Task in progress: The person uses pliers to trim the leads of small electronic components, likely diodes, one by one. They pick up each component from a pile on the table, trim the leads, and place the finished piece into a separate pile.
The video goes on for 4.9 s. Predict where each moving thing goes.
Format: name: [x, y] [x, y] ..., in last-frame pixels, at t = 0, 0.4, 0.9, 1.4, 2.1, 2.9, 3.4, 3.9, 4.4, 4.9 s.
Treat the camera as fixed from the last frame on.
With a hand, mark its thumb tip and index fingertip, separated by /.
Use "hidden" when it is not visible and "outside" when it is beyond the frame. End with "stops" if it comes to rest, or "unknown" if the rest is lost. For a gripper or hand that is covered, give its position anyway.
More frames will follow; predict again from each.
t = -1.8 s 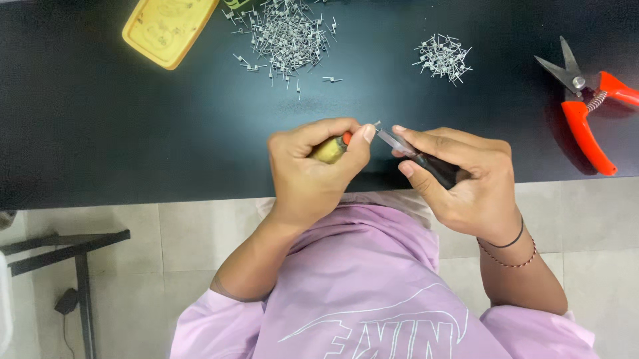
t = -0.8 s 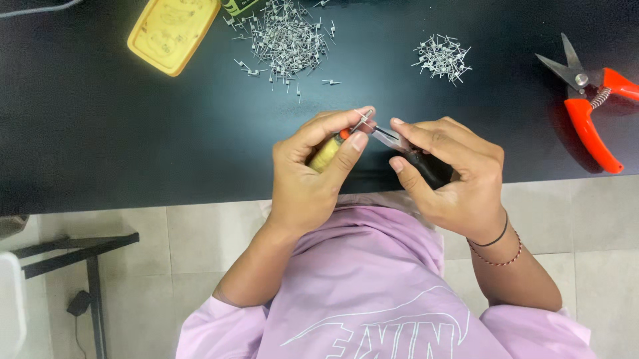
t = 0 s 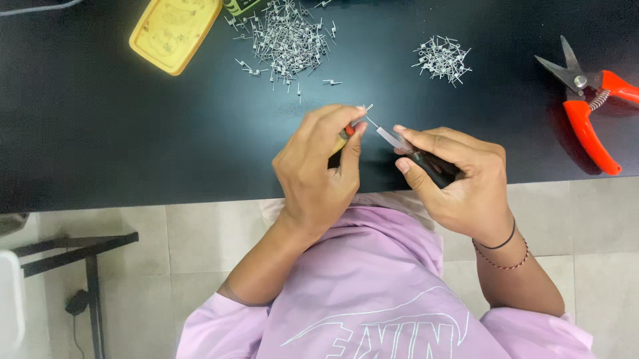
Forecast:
black-handled pliers: [419, 157] [422, 158] [424, 159] [427, 159] [431, 161] [432, 161] [428, 159] [435, 158] [504, 111] [501, 114]
small yellow-handled screwdriver: [340, 140] [337, 145] [333, 152] [340, 145] [349, 157] [348, 154] [340, 148] [331, 139] [287, 120] [290, 123]
small metal component with leads: [367, 113] [372, 124] [375, 126] [382, 123] [382, 130] [385, 127] [385, 123] [378, 118] hidden hidden
left hand: [358, 120]/[360, 113] [356, 134]/[370, 126] [361, 140]/[370, 126] [372, 135]/[376, 129] [386, 153]/[374, 126] [384, 147]/[375, 130] [376, 137]/[379, 121] [372, 122]/[378, 119] [307, 107]/[272, 49] [312, 111]/[305, 91]
right hand: [399, 159]/[396, 132] [401, 159]/[399, 135] [403, 159]/[401, 135] [405, 159]/[404, 135] [407, 160]/[404, 137] [408, 160]/[406, 140] [405, 159]/[402, 136] [417, 161]/[417, 130] [492, 111]/[489, 105] [489, 109]/[476, 107]

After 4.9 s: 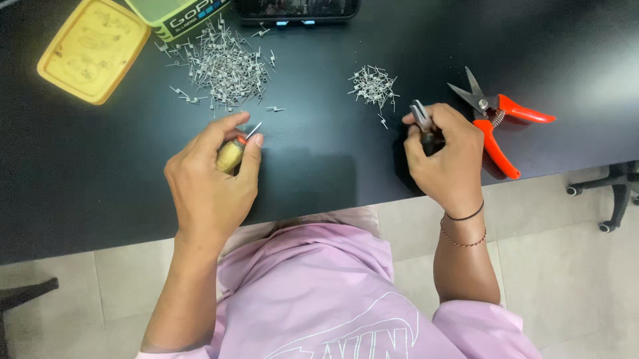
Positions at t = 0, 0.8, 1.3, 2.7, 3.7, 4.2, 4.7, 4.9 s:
black-handled pliers: [427, 134] [406, 137] [415, 140] [429, 160] [384, 166] [379, 166] [358, 173] [353, 176]
small yellow-handled screwdriver: [234, 151] [238, 153] [237, 152] [254, 189] [284, 197] [294, 188] [261, 172] [258, 173]
small metal component with leads: hidden hidden hidden [401, 141] [342, 157] [337, 153] [297, 144] [297, 142]
left hand: [255, 137]/[247, 118] [260, 139]/[259, 127] [261, 139]/[260, 128] [277, 179]/[281, 171] [322, 184]/[328, 159] [328, 177]/[335, 155] [292, 152]/[284, 121] [291, 152]/[291, 138]
right hand: [418, 129]/[407, 128] [392, 129]/[397, 126] [407, 131]/[407, 129] [403, 142]/[407, 146] [343, 160]/[346, 155] [336, 155]/[343, 153] [339, 183]/[331, 154] [331, 178]/[328, 152]

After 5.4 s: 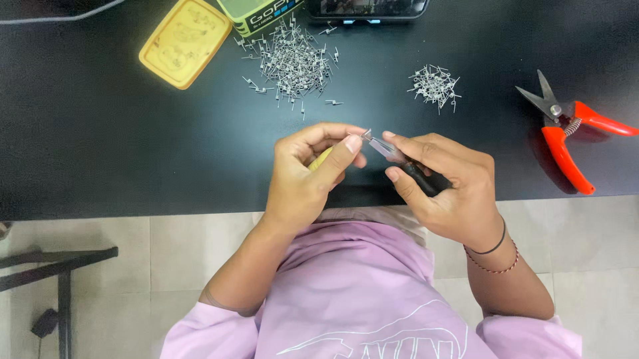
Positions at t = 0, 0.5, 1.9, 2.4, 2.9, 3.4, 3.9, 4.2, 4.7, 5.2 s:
black-handled pliers: [410, 167] [406, 166] [406, 164] [410, 165] [412, 167] [413, 171] [413, 172] [413, 170] [428, 171] [483, 125]
small yellow-handled screwdriver: [323, 158] [319, 153] [329, 153] [338, 147] [336, 155] [338, 179] [336, 170] [335, 165] [315, 150] [297, 138]
left hand: [357, 141]/[364, 135] [355, 139]/[354, 142] [351, 135]/[358, 119] [354, 132]/[360, 118] [366, 150]/[359, 126] [353, 147]/[367, 141] [358, 151]/[366, 140] [372, 150]/[370, 126] [365, 144]/[366, 135] [316, 122]/[289, 68]
right hand: [388, 165]/[388, 144] [389, 166]/[384, 144] [385, 163]/[384, 147] [388, 168]/[388, 151] [393, 166]/[390, 155] [396, 171]/[389, 160] [397, 172]/[390, 161] [398, 170]/[390, 157] [408, 174]/[405, 154] [474, 125]/[475, 126]

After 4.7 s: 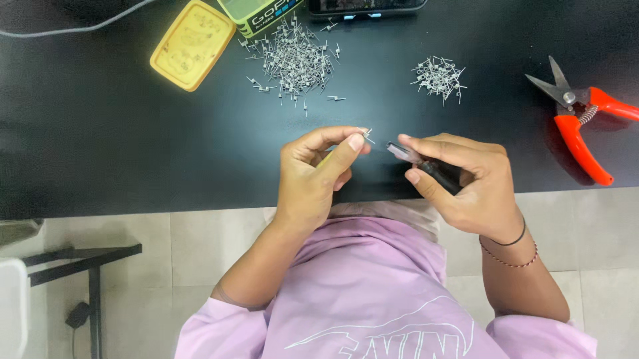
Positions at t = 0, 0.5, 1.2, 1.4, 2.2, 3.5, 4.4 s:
black-handled pliers: [426, 166] [486, 118] [504, 105] [519, 116] [444, 161] [408, 166] [411, 165]
small yellow-handled screwdriver: [313, 148] [296, 136] [308, 146] [324, 157] [360, 172] [328, 157] [323, 158]
small metal component with leads: hidden hidden [473, 92] [476, 99] [401, 150] [365, 134] [355, 126]
left hand: [362, 141]/[363, 131] [315, 120]/[286, 68] [332, 137]/[328, 108] [350, 154]/[350, 123] [393, 168]/[398, 146] [358, 137]/[354, 142] [359, 145]/[358, 123]
right hand: [407, 169]/[403, 149] [476, 118]/[478, 119] [481, 99]/[484, 98] [484, 103]/[485, 101] [400, 152]/[406, 149] [388, 165]/[383, 145] [388, 163]/[384, 138]

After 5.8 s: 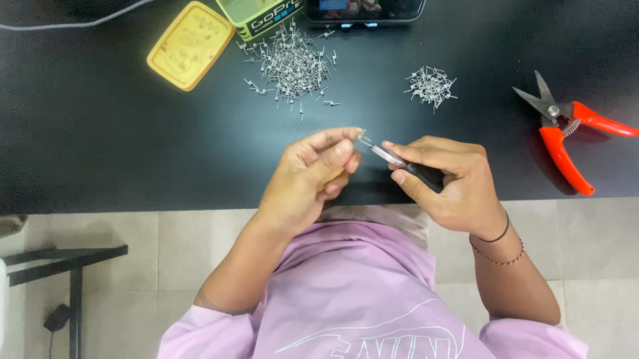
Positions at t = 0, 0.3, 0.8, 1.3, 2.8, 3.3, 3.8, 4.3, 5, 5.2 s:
black-handled pliers: [412, 168] [413, 168] [413, 170] [415, 174] [419, 158] [466, 143] [470, 111] [473, 114] [463, 161] [451, 161]
small yellow-handled screwdriver: [333, 174] [335, 176] [339, 180] [342, 184] hidden [320, 146] [309, 137] [318, 144] [367, 185] [364, 181]
small metal component with leads: [362, 137] [370, 133] [373, 139] [372, 149] [372, 136] hidden hidden hidden hidden hidden
left hand: [348, 146]/[358, 138] [362, 141]/[365, 129] [371, 150]/[370, 141] [355, 155]/[367, 148] [365, 145]/[368, 139] [341, 125]/[348, 114] [326, 123]/[307, 84] [340, 132]/[332, 107] [401, 182]/[410, 156] [399, 174]/[406, 153]
right hand: [395, 170]/[385, 152] [398, 173]/[390, 155] [397, 172]/[389, 156] [395, 176]/[390, 159] [405, 147]/[408, 140] [455, 134]/[454, 114] [463, 109]/[464, 102] [461, 114]/[467, 114] [408, 165]/[427, 163] [399, 165]/[415, 159]

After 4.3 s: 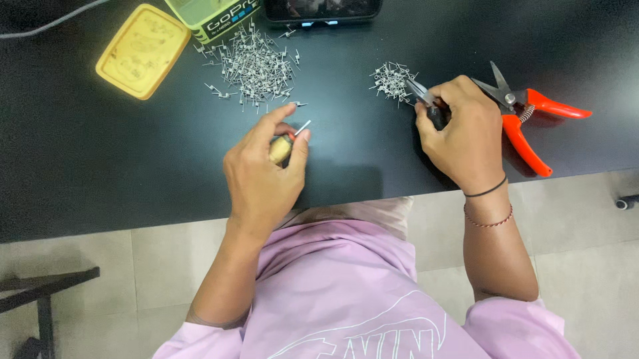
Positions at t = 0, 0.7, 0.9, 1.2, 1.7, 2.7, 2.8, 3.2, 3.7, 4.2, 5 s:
black-handled pliers: [433, 107] [425, 153] [414, 154] [387, 167] [381, 170] [386, 171] [381, 169] [374, 167] [368, 167] [374, 163] [380, 164]
small yellow-handled screwdriver: [283, 147] [334, 184] [330, 181] [299, 170] [294, 171] [291, 170] [287, 169] [290, 168] [289, 171] [300, 157] [295, 161]
small metal component with leads: hidden [381, 153] [373, 153] [340, 145] [331, 146] [327, 144] [322, 139] [319, 138] [322, 138] [327, 126] [329, 133]
left hand: [304, 133]/[293, 107] [367, 178]/[374, 153] [364, 171]/[369, 149] [330, 151]/[339, 141] [324, 154]/[326, 146] [319, 150]/[312, 132] [313, 147]/[324, 135] [316, 155]/[320, 138] [314, 153]/[323, 140] [318, 138]/[321, 122] [319, 147]/[326, 132]
right hand: [422, 107]/[427, 106] [374, 161]/[391, 157] [365, 162]/[380, 154] [374, 177]/[368, 151] [358, 171]/[355, 143] [364, 174]/[361, 145] [360, 170]/[356, 143] [351, 168]/[349, 142] [348, 168]/[345, 142] [357, 166]/[352, 141] [359, 164]/[357, 141]

